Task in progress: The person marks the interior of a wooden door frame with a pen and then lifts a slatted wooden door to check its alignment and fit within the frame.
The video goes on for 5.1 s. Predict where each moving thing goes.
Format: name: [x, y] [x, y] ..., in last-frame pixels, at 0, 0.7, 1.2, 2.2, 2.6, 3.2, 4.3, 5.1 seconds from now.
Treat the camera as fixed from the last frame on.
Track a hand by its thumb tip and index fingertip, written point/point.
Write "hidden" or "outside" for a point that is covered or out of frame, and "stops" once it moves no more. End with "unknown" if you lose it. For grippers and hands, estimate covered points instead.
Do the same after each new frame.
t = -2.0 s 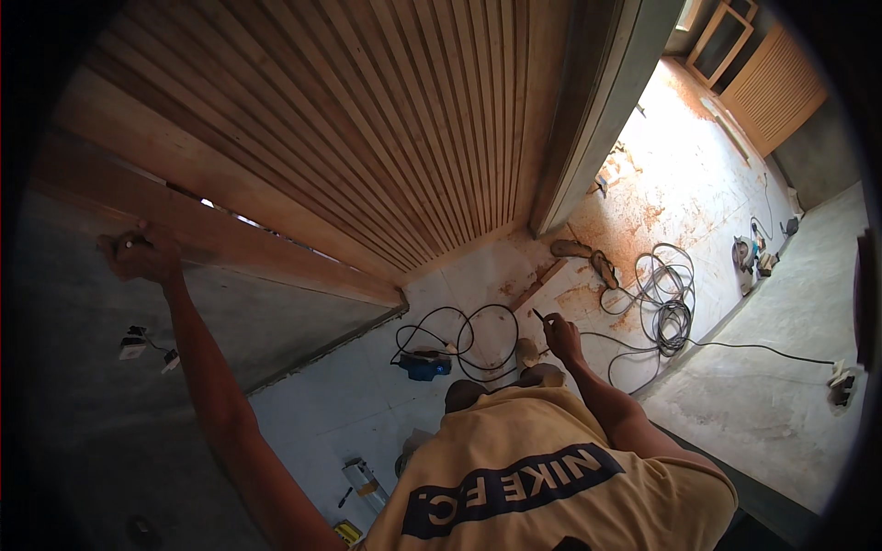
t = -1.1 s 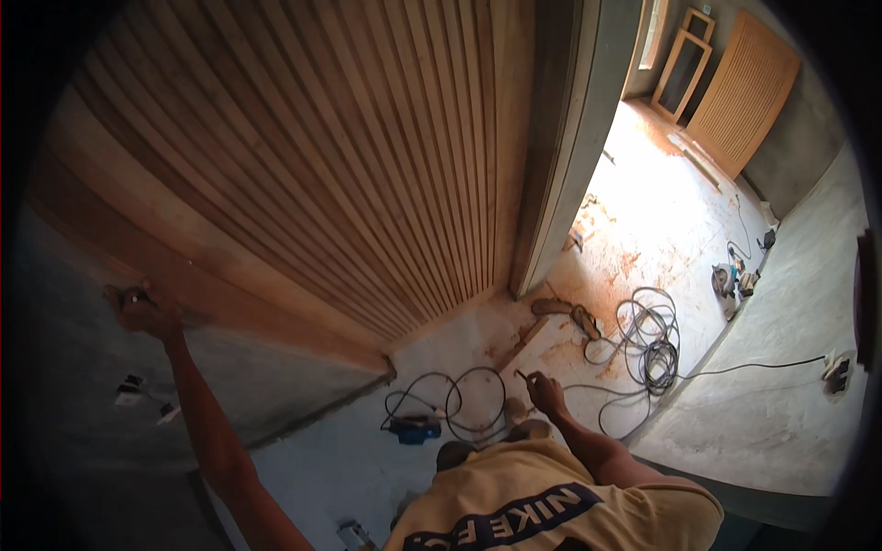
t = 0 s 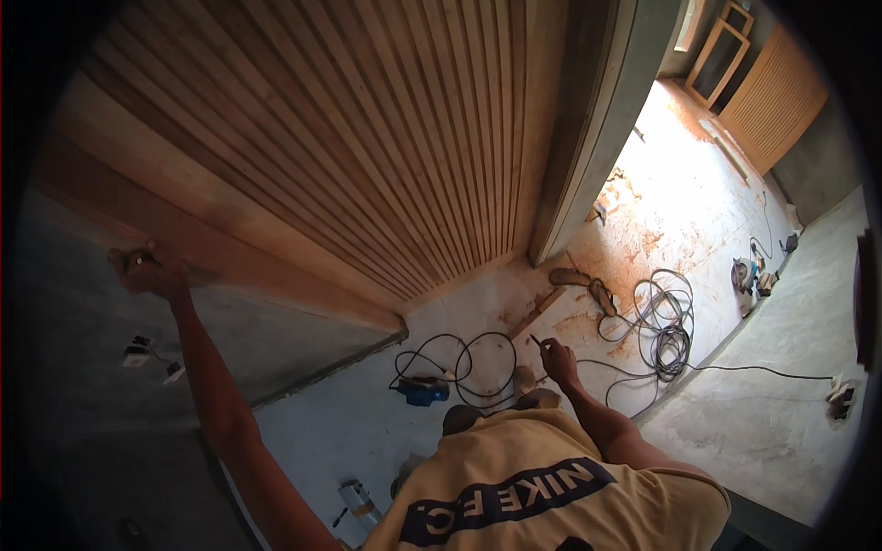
black pen: [537, 342] [541, 343] [549, 338] [559, 326] [553, 282] [595, 11] hidden hidden
left hand: [152, 230]/[142, 250] [154, 230]/[140, 246] [151, 235]/[138, 248] [150, 251]/[146, 264] [141, 254]/[128, 272] [147, 244]/[127, 268] [157, 233]/[145, 252] [170, 232]/[164, 248]
right hand: [542, 346]/[543, 343] [547, 345]/[547, 342] [554, 340]/[554, 338] [565, 332]/[566, 328] [561, 286]/[559, 283] [600, 27]/[594, 28] unknown

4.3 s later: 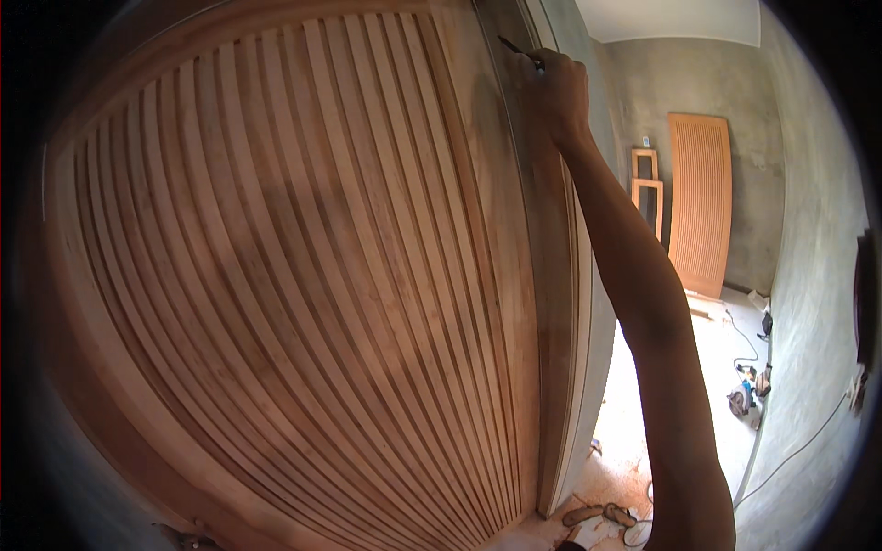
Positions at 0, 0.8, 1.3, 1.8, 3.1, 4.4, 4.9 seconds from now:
black pen: [517, 50] hidden hidden hidden [556, 323] [507, 239] [508, 229]
left hand: [193, 519]/[177, 523] [204, 520]/[199, 531] [205, 518]/[202, 530] [208, 517]/[211, 519] [185, 512]/[175, 518] [185, 527]/[167, 531] [185, 527]/[166, 534]

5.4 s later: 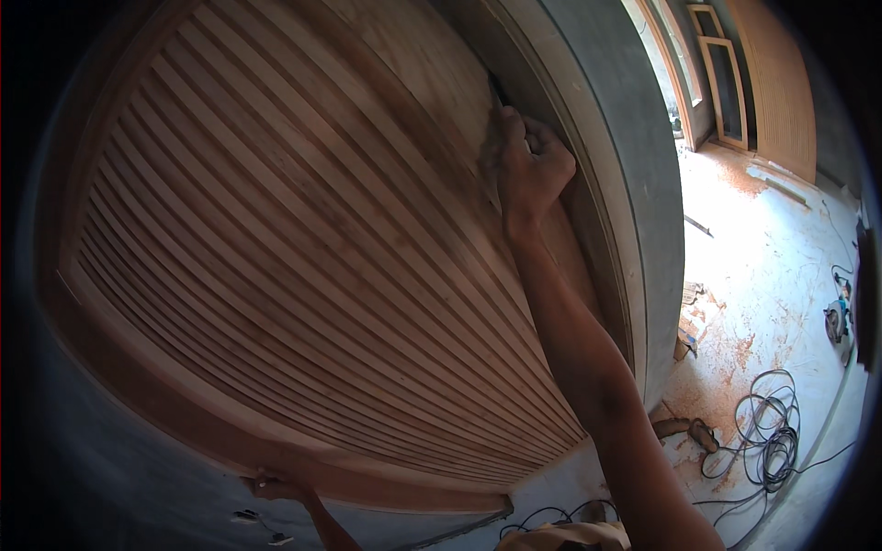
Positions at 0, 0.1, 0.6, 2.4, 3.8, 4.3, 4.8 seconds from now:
black pen: [499, 94] [495, 93] [504, 106] hidden [670, 398] [674, 401] [680, 403]
left hand: [258, 464]/[249, 473] [257, 465]/[245, 475] [258, 466]/[244, 477] [368, 508]/[347, 509] outside outside outside
right hand: [517, 107]/[503, 126] [517, 106]/[502, 125] [517, 120]/[514, 128] [601, 250]/[601, 241] [672, 405]/[673, 407] [675, 410]/[677, 411] [682, 410]/[683, 412]

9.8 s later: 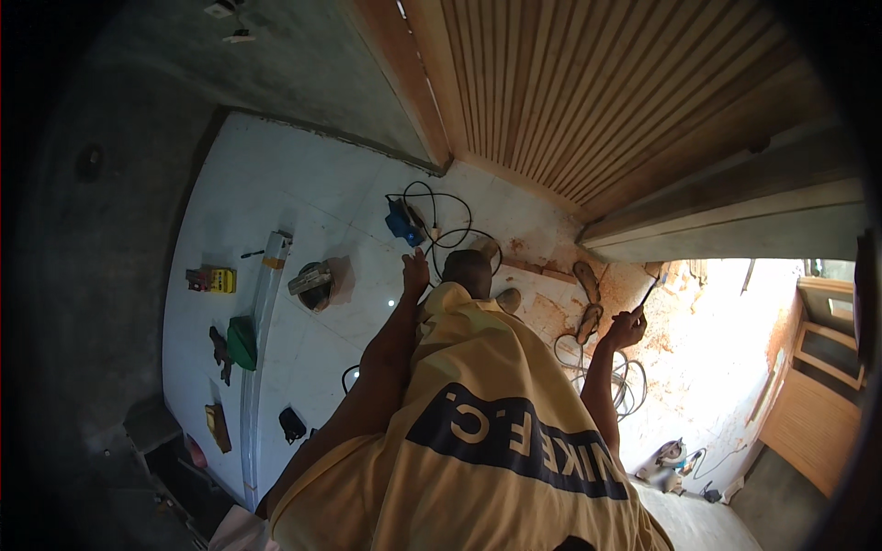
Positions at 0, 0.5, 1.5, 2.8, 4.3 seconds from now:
black pen: [645, 296] [643, 298] [635, 303] [630, 309] hidden
left hand: [417, 243]/[416, 256] [415, 244]/[410, 253] [423, 246]/[415, 255] [430, 244]/[422, 253] [424, 161]/[412, 166]
right hand: [641, 302]/[632, 306] [639, 303]/[632, 307] [632, 305]/[626, 309] [629, 312]/[620, 317] [588, 266]/[578, 274]

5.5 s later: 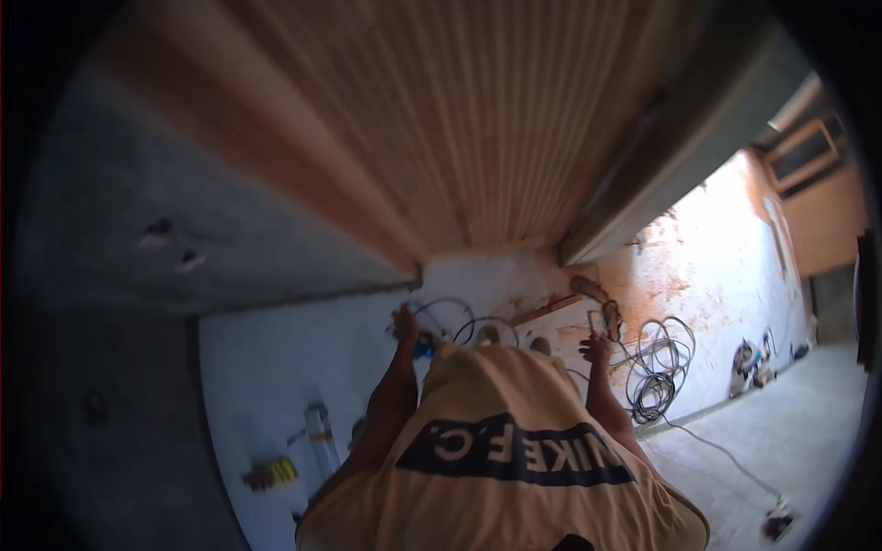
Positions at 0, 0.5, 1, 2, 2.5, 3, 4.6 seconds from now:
left hand: [414, 310]/[403, 300] [403, 317]/[402, 326] [404, 322]/[407, 331] [403, 320]/[409, 331] [415, 331]/[404, 325] [411, 325]/[406, 327] [402, 314]/[404, 324]

